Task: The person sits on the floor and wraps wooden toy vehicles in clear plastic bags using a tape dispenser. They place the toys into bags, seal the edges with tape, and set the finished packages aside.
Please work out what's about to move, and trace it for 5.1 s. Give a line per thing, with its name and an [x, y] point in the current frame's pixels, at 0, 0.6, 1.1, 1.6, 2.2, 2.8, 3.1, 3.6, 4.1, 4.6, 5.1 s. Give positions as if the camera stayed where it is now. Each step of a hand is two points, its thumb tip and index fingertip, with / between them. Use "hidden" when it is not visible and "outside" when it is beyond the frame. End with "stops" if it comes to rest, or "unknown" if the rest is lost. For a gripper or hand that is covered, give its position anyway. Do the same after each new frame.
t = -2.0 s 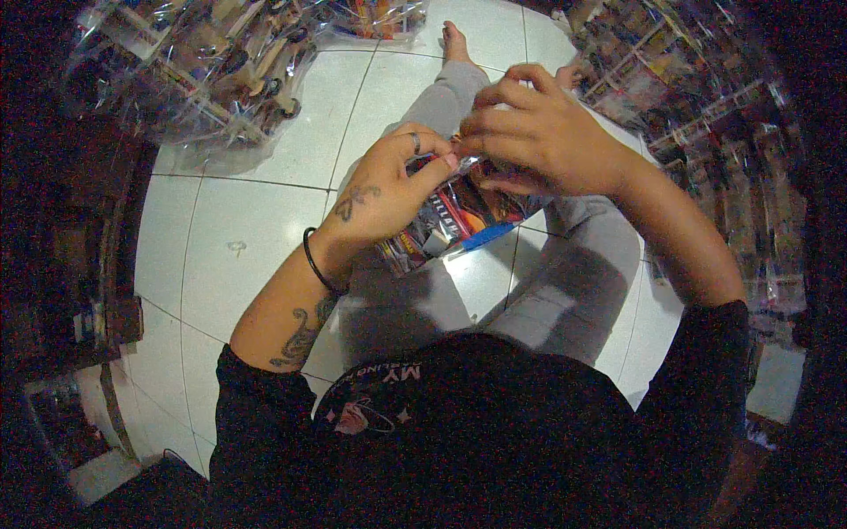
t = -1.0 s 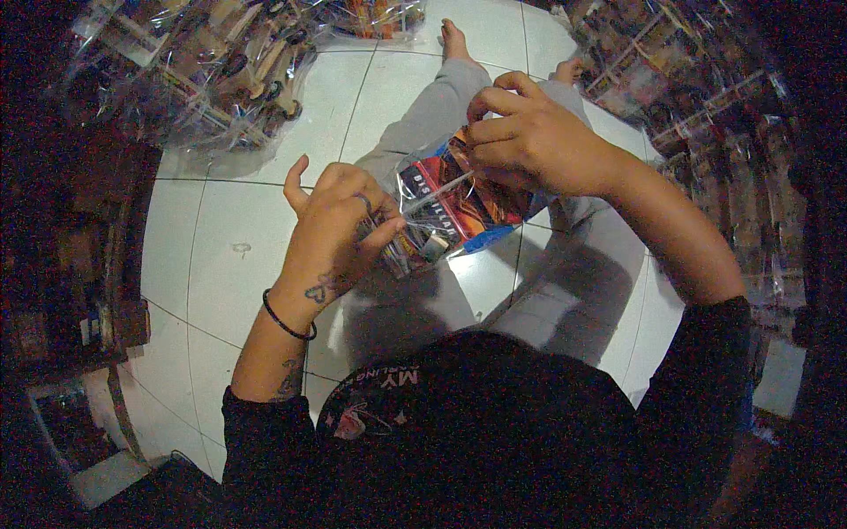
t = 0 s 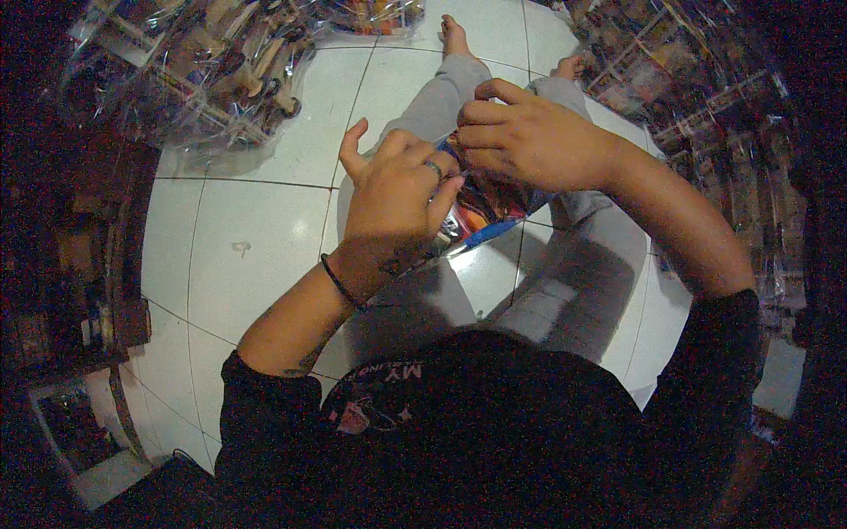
wooden toy truck with blue roof in clear bag: [476, 205] [456, 190] [450, 182] [474, 176] [479, 189] [469, 206] [475, 194] [467, 197] [470, 176] [466, 168] [462, 144]
green and orange tape dispenser: hidden [636, 267] [636, 267] [636, 267] [628, 256] [369, 198] [381, 146] [509, 314] [495, 329] [636, 255] [634, 245]
left hand: [455, 185]/[447, 176] [424, 204]/[417, 197] [407, 222]/[399, 209] [437, 233]/[433, 190] [458, 262]/[448, 211] [462, 263]/[446, 222] [462, 268]/[449, 229] [461, 266]/[452, 219] [452, 233]/[424, 172] [448, 264]/[475, 230] [332, 160]/[319, 114]
right hand: [495, 171]/[480, 154] [501, 165]/[483, 145] [461, 226]/[437, 205] [456, 230]/[431, 200] [622, 259]/[617, 263] [423, 118]/[405, 90] [389, 117]/[381, 95] [559, 326]/[553, 268] [517, 318]/[502, 283] [643, 250]/[636, 242] [564, 135]/[543, 136]

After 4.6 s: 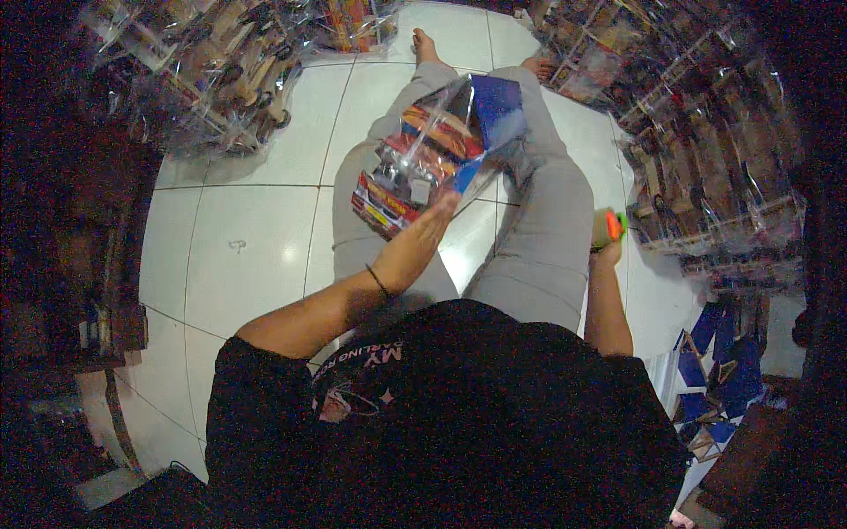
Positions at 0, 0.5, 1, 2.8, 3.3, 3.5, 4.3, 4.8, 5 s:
wooden toy truck with blue roof in clear bag: [437, 152] [433, 136] [535, 35] hidden hidden hidden hidden hidden hidden
wooden toy truck with orange rear picture in clear bag: hidden outside outside outside outside outside [489, 135] [569, 129] [569, 119]
green and orange tape dispenser: [609, 226] [624, 197] stops
left hand: [428, 239]/[449, 205] [322, 152]/[308, 118] outside [384, 179]/[363, 140] [406, 23]/outside outside [281, 197]/[280, 208] [503, 130]/[474, 51] [486, 111]/[471, 82]
right hand: [616, 223]/[609, 218] [524, 122]/[507, 127] [645, 110]/[609, 90] outside unknown

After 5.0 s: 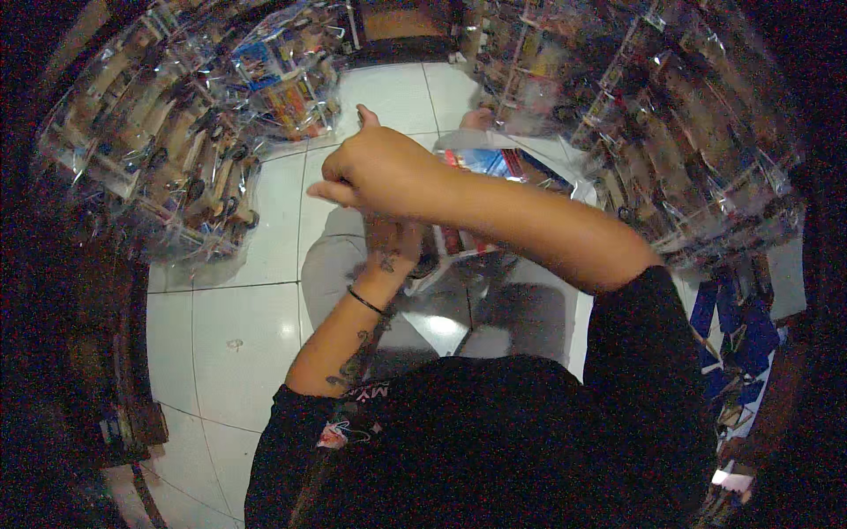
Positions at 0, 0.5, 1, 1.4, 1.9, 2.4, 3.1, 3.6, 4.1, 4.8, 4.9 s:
wooden toy truck with orange rear picture in clear bag: [483, 205] [409, 197] [371, 195] [405, 198] [421, 210] [424, 213] [400, 200] [434, 226] [427, 214] [424, 204] [413, 214]
left hand: [419, 198]/[400, 171] [279, 190]/[293, 190] [244, 198]/[266, 190] [282, 198]/[311, 192] [308, 198]/[339, 187] [299, 201]/[326, 196] [274, 205]/[294, 201] [346, 255]/[353, 210] [510, 317]/[489, 253] [477, 260]/[417, 198] [496, 277]/[455, 205]
right hand: [322, 190]/[347, 175] [477, 42]/[480, 37] [468, 198]/[467, 190] [458, 171]/[491, 84] [471, 240]/[453, 186] [485, 145]/[484, 97] [480, 199]/[484, 184] [551, 105]/[553, 82] [421, 129]/[413, 119] [477, 218]/[447, 191] [475, 222]/[448, 191]

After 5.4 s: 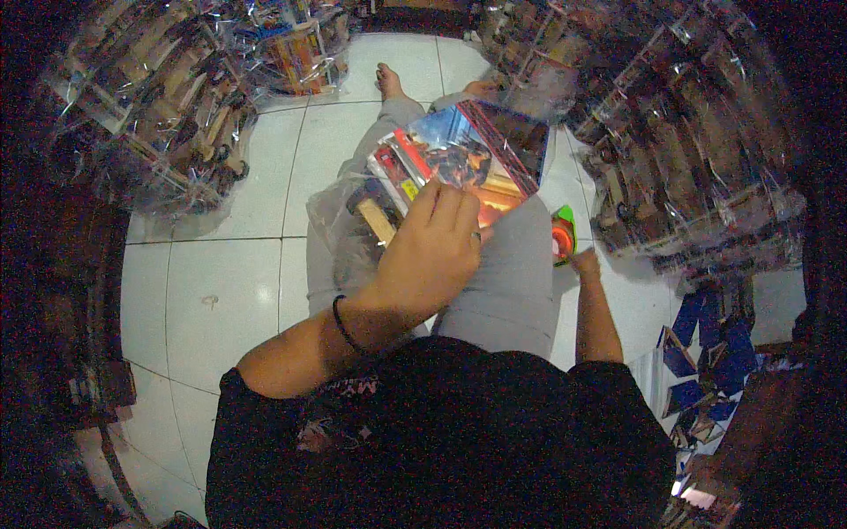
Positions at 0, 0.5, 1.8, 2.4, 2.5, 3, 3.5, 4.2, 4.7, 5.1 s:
wooden toy truck with orange rear picture in clear bag: [450, 172] [453, 175] [452, 180] [430, 175] [434, 181] [400, 174] [444, 202] [431, 205] [434, 209] [433, 202]
green and orange tape dispenser: [562, 237] [634, 178] [541, 327] [568, 275] [555, 274] [560, 273] hidden hidden hidden [575, 259]
left hand: [479, 239]/[463, 206] [478, 243]/[466, 206] [472, 238]/[470, 201] [420, 300]/[465, 270] [293, 245]/[341, 184] [363, 18]/[348, 16] [256, 193]/[251, 215] [436, 202]/[421, 195] [437, 201]/[421, 195] [433, 184]/[414, 190]
right hand: [560, 244]/[583, 248] [645, 190]/[638, 179] [548, 349]/[565, 290] [583, 266]/[586, 267] [551, 273]/[585, 265] [397, 293]/[420, 224] [560, 155]/[548, 143] [461, 201]/[456, 188] [445, 187]/[456, 183] [561, 276]/[570, 279]

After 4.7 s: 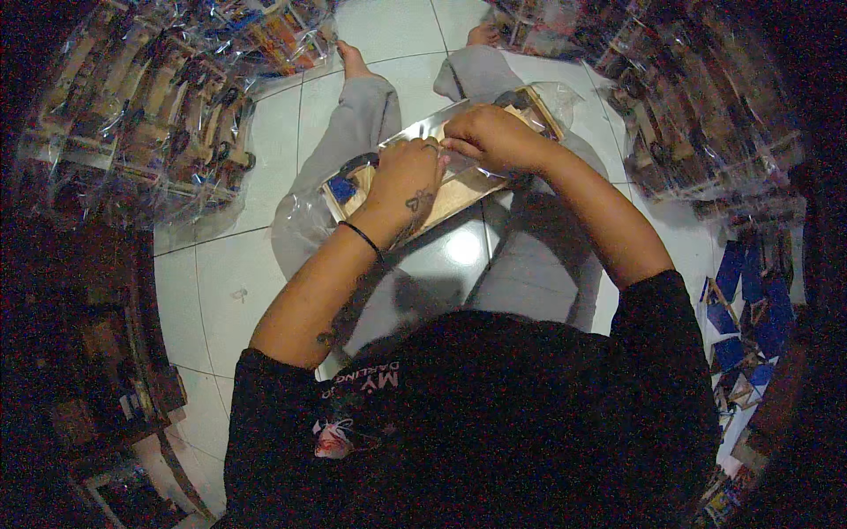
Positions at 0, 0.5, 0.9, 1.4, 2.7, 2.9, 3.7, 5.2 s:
wooden toy truck with orange rear picture in clear bag: [443, 169] [441, 161] [442, 165] [446, 158] [448, 160] [450, 165] [489, 160] [476, 181]
green and orange tape dispenser: hidden [611, 206] [653, 132] [445, 79] [629, 203] [599, 187] stops
left hand: [446, 160]/[428, 155] [438, 142]/[419, 151] [440, 147]/[430, 153] [441, 151]/[440, 153] [437, 112]/[419, 104] [453, 107]/[443, 128] [429, 154]/[425, 135] [489, 277]/[520, 196]
right hand: [451, 144]/[463, 138] [598, 224]/[608, 226] [667, 146]/[671, 132] [450, 61]/[444, 53] [641, 218]/[652, 203] [614, 199]/[635, 187] [503, 70]/[468, 80] [499, 221]/[460, 183]

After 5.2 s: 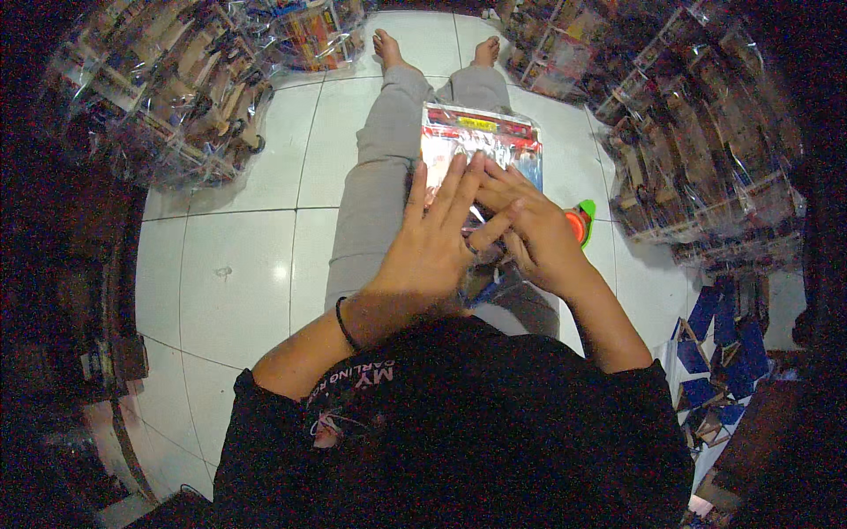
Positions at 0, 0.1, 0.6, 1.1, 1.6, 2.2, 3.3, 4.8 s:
wooden toy truck with orange rear picture in clear bag: [482, 185] [481, 187] [475, 188] [477, 186] [483, 207] [475, 192] [464, 103] [478, 179]
green and orange tape dispenser: [578, 224] [578, 224] [573, 232] [579, 74] [392, 161] [581, 192] [576, 223] [576, 223]
left hand: [481, 273]/[520, 199] [487, 272]/[529, 201] [474, 257]/[481, 185] [481, 298]/[482, 197] [474, 303]/[478, 194] [468, 291]/[471, 197] [445, 57]/[444, 52] [467, 280]/[504, 179]
right hand: [497, 222]/[469, 183] [502, 228]/[474, 193] [570, 236]/[580, 254] [598, 101]/[616, 53] [435, 144]/[385, 117] [607, 223]/[580, 195] [550, 67]/[506, 54] [587, 178]/[606, 151]

